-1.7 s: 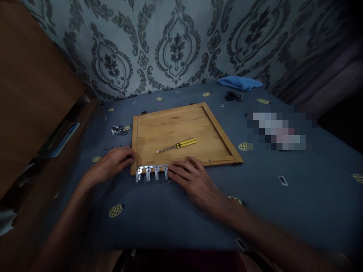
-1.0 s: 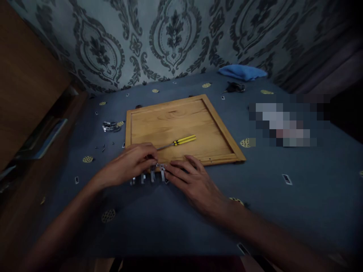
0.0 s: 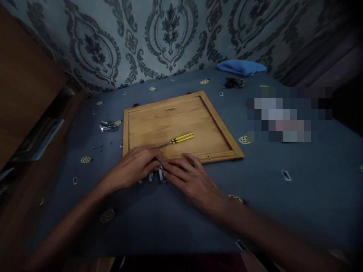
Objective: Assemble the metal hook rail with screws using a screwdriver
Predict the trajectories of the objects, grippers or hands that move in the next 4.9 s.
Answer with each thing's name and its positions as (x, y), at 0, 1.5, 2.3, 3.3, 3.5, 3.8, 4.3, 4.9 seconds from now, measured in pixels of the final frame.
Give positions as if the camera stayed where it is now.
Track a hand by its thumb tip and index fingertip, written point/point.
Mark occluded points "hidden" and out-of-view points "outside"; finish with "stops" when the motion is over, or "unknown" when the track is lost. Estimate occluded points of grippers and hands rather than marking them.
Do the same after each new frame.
yellow-handled screwdriver: (175, 141) (175, 141) (172, 142) (179, 136) (175, 131) (170, 144) stops
left hand: (159, 161)/(163, 164) (167, 182)/(158, 169) stops
right hand: (171, 177)/(160, 173) (171, 178)/(159, 174) (184, 149)/(170, 142) (186, 110)/(187, 120) (170, 127)/(177, 122) (163, 136)/(171, 136) (160, 139)/(168, 139) (160, 140)/(167, 140)

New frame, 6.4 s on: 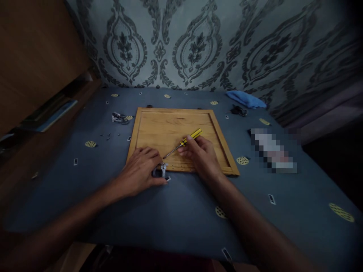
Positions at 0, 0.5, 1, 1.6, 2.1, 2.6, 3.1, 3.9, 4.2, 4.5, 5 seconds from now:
right hand: (185, 133)/(184, 140) (179, 142)/(187, 152) (166, 165)/(163, 161) (167, 164)/(162, 163) (166, 165)/(161, 164) (166, 165)/(163, 169) (166, 166)/(162, 170) (166, 166)/(163, 170) (166, 165)/(163, 168) (167, 165)/(163, 164) (166, 163)/(160, 164)

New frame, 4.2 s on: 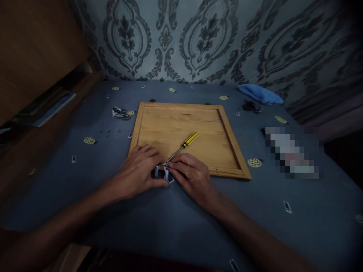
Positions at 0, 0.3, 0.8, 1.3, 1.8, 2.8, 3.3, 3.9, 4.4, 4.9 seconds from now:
right hand: (169, 166)/(166, 169) (170, 165)/(165, 165) (169, 164)/(163, 165) stops

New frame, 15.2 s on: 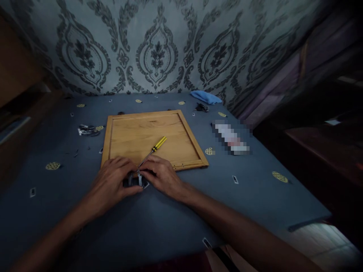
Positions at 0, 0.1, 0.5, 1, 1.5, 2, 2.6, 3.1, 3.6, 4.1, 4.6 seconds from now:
left hand: (141, 185)/(138, 175) (141, 185)/(138, 175) (141, 186)/(138, 175) (140, 185)/(138, 175) (141, 186)/(138, 174) (143, 186)/(137, 175) (144, 186)/(138, 175) (141, 185)/(139, 174) (144, 188)/(139, 174) (140, 186)/(137, 173) (130, 169)/(127, 163)
right hand: (139, 171)/(136, 172) (139, 172)/(136, 171) (138, 171)/(136, 172) (138, 171)/(137, 172) (142, 175)/(139, 173) (146, 176)/(145, 175) (146, 177)/(143, 175) (146, 177)/(144, 174) (146, 177)/(145, 176) (146, 177)/(144, 175) (147, 174)/(144, 174)

